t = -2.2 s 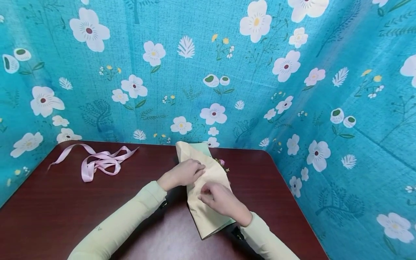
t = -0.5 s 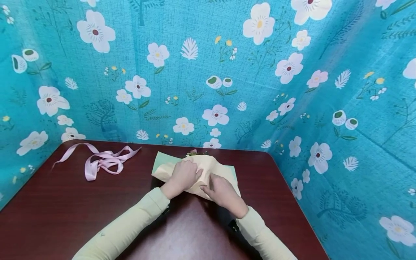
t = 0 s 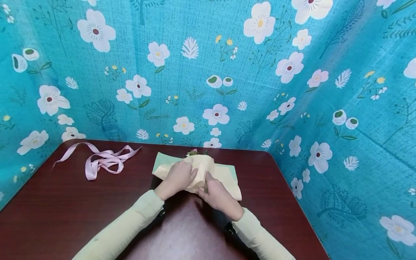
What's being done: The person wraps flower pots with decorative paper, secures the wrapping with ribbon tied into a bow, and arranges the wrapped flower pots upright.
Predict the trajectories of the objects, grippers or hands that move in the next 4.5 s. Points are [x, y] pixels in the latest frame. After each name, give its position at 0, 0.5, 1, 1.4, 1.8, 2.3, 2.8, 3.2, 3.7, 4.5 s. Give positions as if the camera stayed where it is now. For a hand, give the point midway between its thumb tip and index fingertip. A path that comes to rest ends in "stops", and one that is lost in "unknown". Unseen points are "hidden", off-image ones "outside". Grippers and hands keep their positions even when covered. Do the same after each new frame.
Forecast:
flower pot in cream and green wrapping paper: [200, 173] [199, 173] [198, 174] [198, 173] [198, 172] [195, 172] [193, 172] stops
left hand: [196, 174] [194, 176] [193, 175] [193, 177] [193, 177] [187, 177] [169, 169] [163, 170] [161, 175] [164, 174]
right hand: [203, 184] [203, 183] [204, 183] [204, 181] [206, 182] [203, 177] [200, 175] [198, 174] [195, 177] [195, 177]

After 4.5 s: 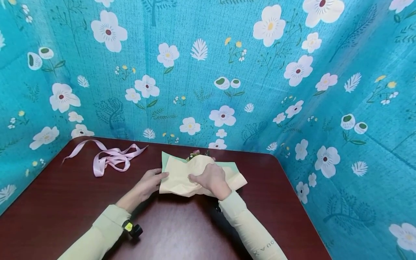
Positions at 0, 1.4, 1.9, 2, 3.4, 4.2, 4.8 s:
left hand: [170, 173] [169, 191] [167, 183] [168, 180] [189, 176] [190, 186] [188, 186]
right hand: [200, 177] [200, 177] [200, 177] [200, 178] [203, 171] stops

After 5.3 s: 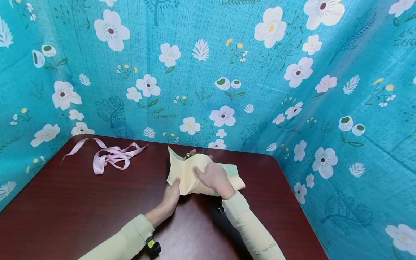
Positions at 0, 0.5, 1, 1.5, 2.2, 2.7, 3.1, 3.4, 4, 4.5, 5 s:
flower pot in cream and green wrapping paper: [197, 173] [200, 173] [200, 172] [200, 172] [202, 173] [204, 174] [204, 174] [204, 174] [205, 174] [209, 176] [210, 176]
left hand: [182, 177] [190, 174] [191, 169] [197, 168] [203, 172] [204, 178] [206, 184] stops
right hand: [203, 173] [203, 175] [202, 176] [204, 177] [204, 185] [205, 185] [208, 187] [208, 188] [213, 181] [233, 178] [240, 183]

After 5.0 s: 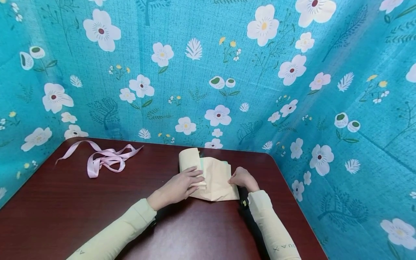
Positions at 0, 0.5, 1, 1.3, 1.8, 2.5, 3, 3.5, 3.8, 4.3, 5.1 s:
right hand: [237, 183] [234, 182] [236, 183] [235, 182] [232, 176] [222, 170] [217, 169] [230, 169] [229, 170] [220, 169] [215, 170]

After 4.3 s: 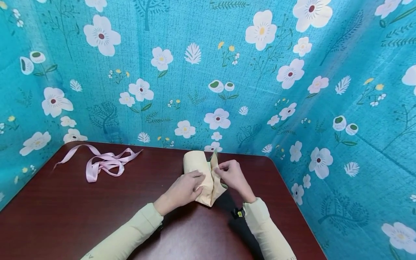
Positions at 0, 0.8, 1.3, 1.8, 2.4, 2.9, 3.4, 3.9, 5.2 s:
left hand: [208, 183] [208, 183] [206, 182] [204, 183] [201, 182] [200, 183] stops
right hand: [219, 172] [215, 173] [212, 175] [208, 175] [206, 179] [207, 180] [204, 185] [201, 184] [198, 184]

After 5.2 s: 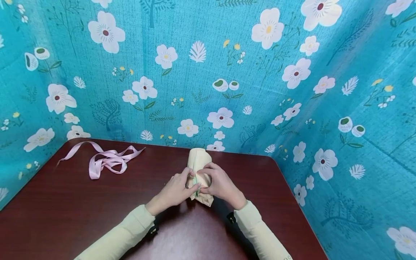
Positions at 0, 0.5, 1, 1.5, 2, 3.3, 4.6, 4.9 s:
left hand: [200, 182] [200, 185] [202, 188] [200, 189] [198, 190] [204, 182] [136, 155] [140, 152]
right hand: [201, 183] [201, 182] [201, 182] [200, 181] [199, 181] [209, 176] [203, 172] [203, 171]

